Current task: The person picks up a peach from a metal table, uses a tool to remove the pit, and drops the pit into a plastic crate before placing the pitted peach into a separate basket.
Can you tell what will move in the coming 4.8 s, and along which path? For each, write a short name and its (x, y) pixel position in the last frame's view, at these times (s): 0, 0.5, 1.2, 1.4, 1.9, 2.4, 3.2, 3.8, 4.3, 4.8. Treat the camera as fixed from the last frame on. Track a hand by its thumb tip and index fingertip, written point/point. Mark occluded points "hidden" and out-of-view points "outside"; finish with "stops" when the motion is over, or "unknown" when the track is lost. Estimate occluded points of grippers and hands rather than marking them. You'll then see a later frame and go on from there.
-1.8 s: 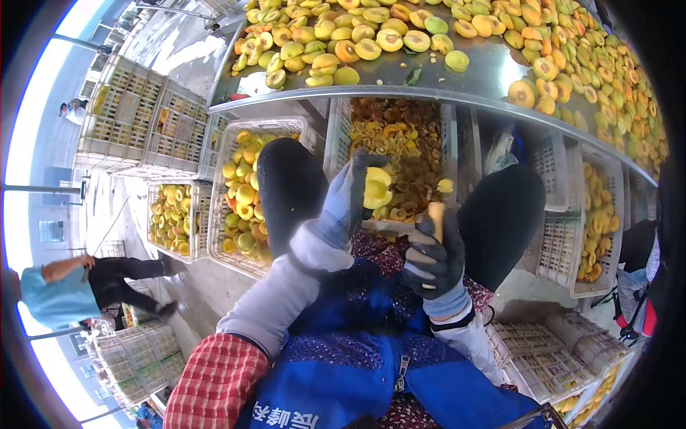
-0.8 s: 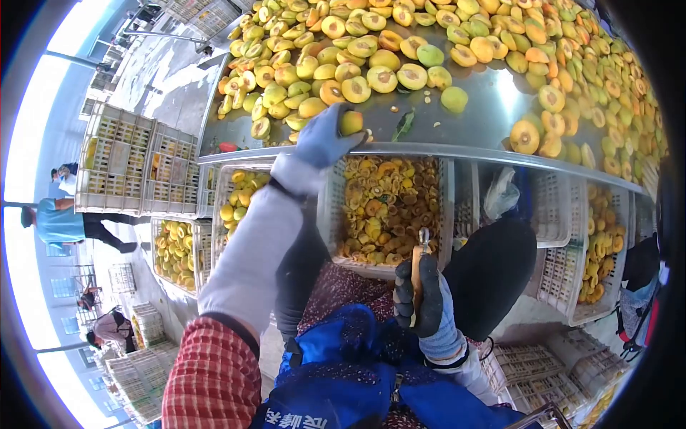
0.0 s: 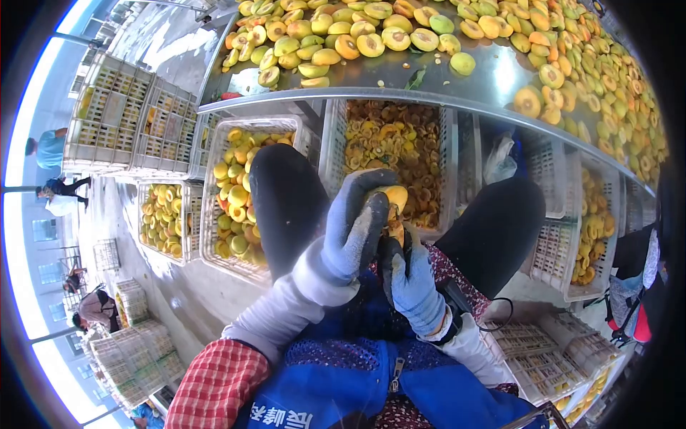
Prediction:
wooden-handled pitting tool: (396, 230) (393, 238) (405, 236) (406, 239) (409, 240) (405, 243) (409, 258) (413, 240) (411, 221) (434, 170)
green-skinned peach half: (390, 199) (390, 213) (403, 207) (400, 210) (405, 211) (411, 210) (425, 224) (279, 194) hidden hidden
yellow-orange peach half: (314, 82) (314, 82) (314, 82) (314, 82) (314, 82) (314, 82) (314, 82) (314, 82) (347, 111) (398, 162)
left hand: (380, 202)/(388, 182) (386, 196)/(398, 197) (384, 201)/(398, 183) (386, 219)/(392, 190) (396, 218)/(397, 181) (406, 214)/(413, 194) (425, 203)/(441, 209) (276, 188)/(265, 172) (329, 80)/(304, 85) (398, 200)/(400, 135)
right hand: (387, 256)/(400, 223) (390, 259)/(398, 231) (399, 265)/(410, 229) (398, 266)/(410, 228) (403, 270)/(409, 226) (391, 264)/(385, 249) (420, 244)/(402, 275) (428, 228)/(402, 262) (423, 209)/(400, 231) (431, 179)/(419, 189)

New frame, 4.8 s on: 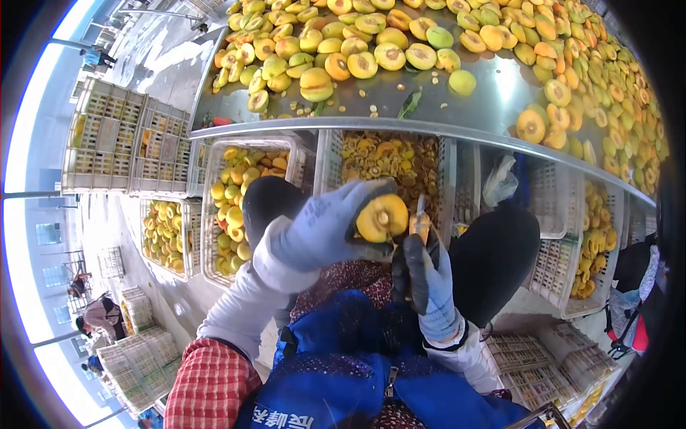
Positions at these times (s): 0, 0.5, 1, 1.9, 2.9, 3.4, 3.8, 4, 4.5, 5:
wooden-handled pitting tool: (420, 223) (407, 243) (425, 270) (387, 292) (388, 288) (401, 279) (395, 284) (392, 280) (394, 287) (392, 308)
yellow-orange peach half: (382, 218) (366, 245) (372, 264) (376, 276) (370, 277) (383, 268) (383, 278) (379, 274) (387, 271) (399, 282)
left hand: (383, 251)/(386, 184) (373, 246)/(375, 223) (375, 261)/(377, 234) (366, 267)/(379, 248) (364, 269)/(371, 247) (397, 258)/(401, 244) (392, 268)/(399, 256) (389, 259)/(401, 256) (400, 264)/(405, 260) (400, 261)/(414, 265)
right hand: (416, 236)/(404, 241) (389, 262)/(391, 242) (401, 280)/(407, 266) (378, 315)/(387, 285) (376, 311)/(394, 272) (388, 303)/(398, 276) (405, 298)/(385, 291) (394, 293)/(379, 290) (395, 296)/(381, 308) (403, 292)/(382, 321)

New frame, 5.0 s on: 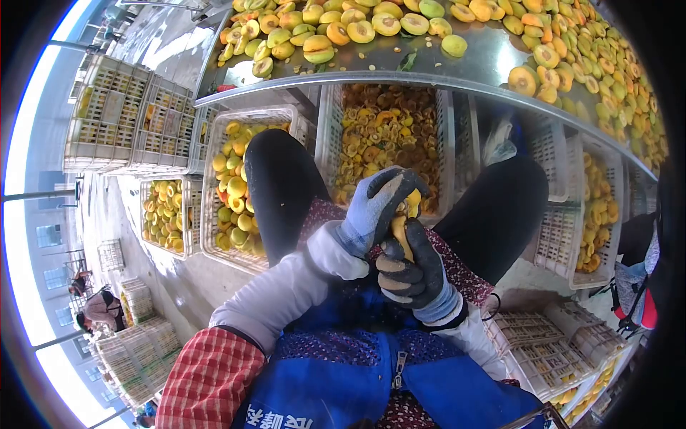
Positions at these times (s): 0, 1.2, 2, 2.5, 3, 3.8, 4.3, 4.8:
wooden-handled pitting tool: (402, 236) (416, 216) (425, 175) (394, 183) (391, 203) (399, 222) (407, 225) (400, 226)
golden peach half: (317, 44) (317, 44) (355, 61) (362, 151) (377, 179) (385, 192) (401, 192) (388, 198)
left hand: (407, 181)/(421, 191) (233, 149)/(230, 151) (348, 51)/(351, 52) (366, 136)/(362, 127) (360, 161)/(377, 150) (396, 183)/(401, 175) (410, 188)/(421, 174) (401, 205)/(416, 186)
right hand: (411, 221)/(393, 248) (430, 206)/(410, 223) (431, 169)/(409, 188) (387, 210)/(403, 178) (383, 225)/(403, 192) (389, 245)/(395, 215) (393, 242)/(381, 249) (404, 224)/(386, 244)

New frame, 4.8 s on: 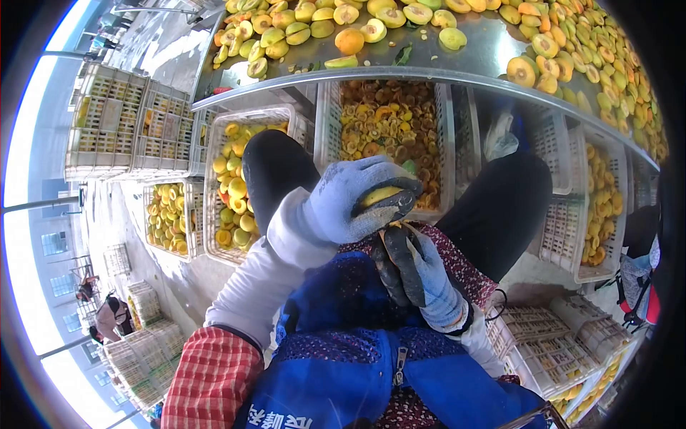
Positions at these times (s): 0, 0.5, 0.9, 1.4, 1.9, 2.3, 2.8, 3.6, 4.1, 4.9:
wooden-handled pitting tool: (396, 225) (385, 246) (398, 215) (393, 208) (418, 181) (395, 174) (391, 202) (396, 234) (419, 211) (418, 206)
golden peach half: (383, 197) (386, 207) (338, 195) hidden hidden hidden hidden hidden hidden hidden
yellow-green peach half: (341, 62) (341, 62) (341, 62) (341, 62) (349, 51) (379, 158) (378, 181) (402, 190) (373, 181) hidden
left hand: (396, 204)/(411, 184) (392, 208)/(408, 191) (308, 159)/(349, 169) (272, 118)/(265, 112) (371, 60)/(349, 41) (372, 135)/(376, 129) (363, 164)/(371, 152) (384, 190)/(396, 165) (354, 154)/(366, 153) (359, 38)/(339, 18)
right hand: (399, 223)/(382, 244) (394, 234)/(379, 265) (409, 204)/(387, 222) (402, 201)/(376, 208) (427, 168)/(407, 192) (397, 196)/(408, 167) (384, 222)/(397, 190) (401, 227)/(381, 242) (431, 201)/(405, 221) (423, 197)/(408, 217)

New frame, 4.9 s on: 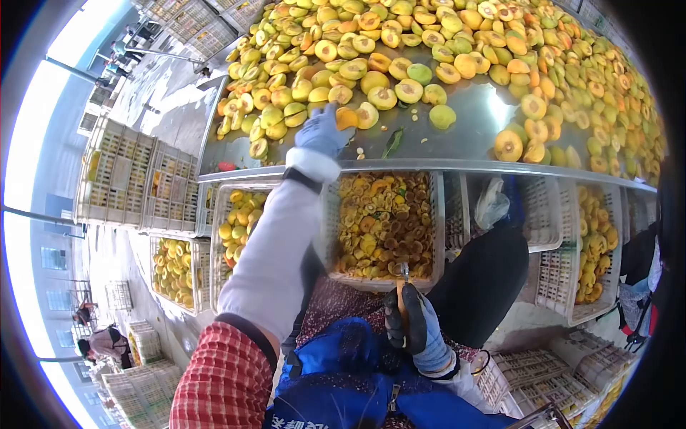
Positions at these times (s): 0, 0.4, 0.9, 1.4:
wooden-handled pitting tool: (402, 295) (406, 279) (374, 291) (374, 307)
orange peach half: (344, 119) (363, 187) (370, 269) (366, 282)
left hand: (351, 129)/(333, 105) (360, 186)/(358, 164) (351, 260)/(366, 252) (370, 283)/(370, 271)
right hand: (406, 289)/(393, 303) (412, 277)/(396, 292) (374, 311)/(389, 281) (368, 328)/(374, 306)

